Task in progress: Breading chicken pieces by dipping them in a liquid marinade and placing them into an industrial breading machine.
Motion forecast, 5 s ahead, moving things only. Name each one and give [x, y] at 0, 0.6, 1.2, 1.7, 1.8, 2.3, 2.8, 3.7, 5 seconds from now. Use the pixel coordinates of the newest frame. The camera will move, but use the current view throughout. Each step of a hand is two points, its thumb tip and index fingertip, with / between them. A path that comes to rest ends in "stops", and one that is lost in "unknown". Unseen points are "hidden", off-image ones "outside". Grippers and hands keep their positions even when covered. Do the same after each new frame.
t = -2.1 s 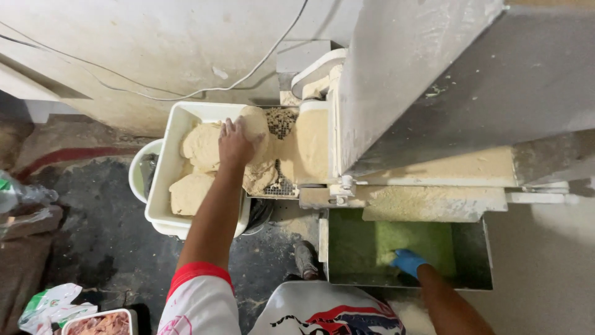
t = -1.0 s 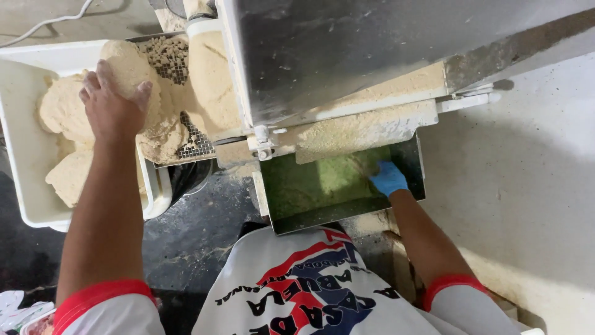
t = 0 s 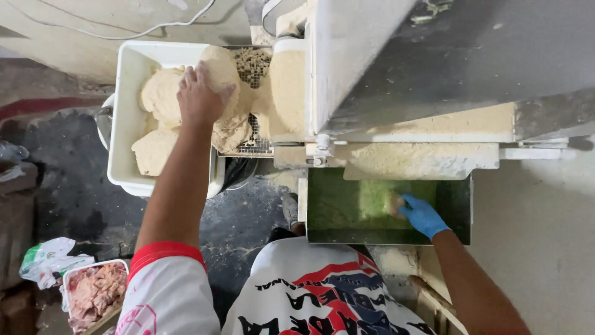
marinated chicken fillet: [395, 204] [426, 198] [404, 197] [376, 193] [383, 192] [385, 194] [407, 210] [403, 213] [458, 196]
breaded chicken cutlet: [261, 100] [259, 103] [257, 91] [238, 104] [243, 121] [378, 207] [414, 88] [397, 111] [277, 107]
left hand: [233, 85]/[198, 62] [269, 109]/[260, 109] [254, 90]/[248, 87] [226, 93]/[218, 91] [223, 114]/[214, 107] [339, 186]/[333, 175] [402, 96]/[398, 93] [398, 119]/[368, 98] [284, 100]/[273, 97]
right hand: [399, 207]/[398, 197] [433, 196]/[437, 189] [421, 193]/[421, 189] [395, 187]/[393, 182] [399, 193]/[400, 187] [389, 188]/[394, 180] [408, 208]/[413, 194] [399, 214]/[401, 205] [470, 188]/[476, 181]

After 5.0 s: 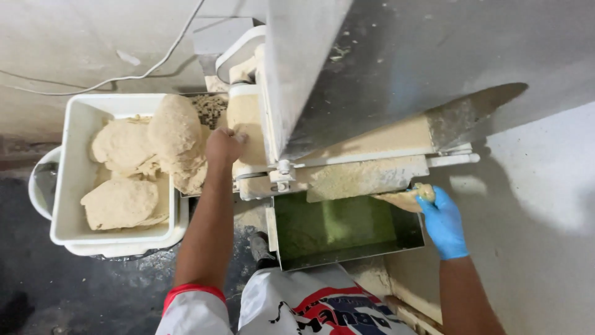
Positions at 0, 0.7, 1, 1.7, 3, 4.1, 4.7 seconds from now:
marinated chicken fillet: [407, 198] [386, 205] [398, 199] [414, 134] hidden hidden hidden
breaded chicken cutlet: [240, 141] [242, 118] [242, 109] [232, 118] [182, 119] [177, 123] [177, 123]
marinated chicken fillet: hidden hidden hidden hidden [328, 229] hidden [357, 207]
left hand: [244, 136]/[233, 135] [234, 116]/[225, 106] [235, 107]/[226, 95] [214, 97]/[205, 80] [196, 130]/[176, 108] [184, 141]/[166, 116] [186, 140]/[167, 115]
right hand: [415, 189]/[418, 183] [399, 195]/[403, 188] [407, 194]/[411, 184] [439, 122]/[445, 117] [317, 244]/[327, 229] [312, 224]/[310, 227] [355, 210]/[357, 204]

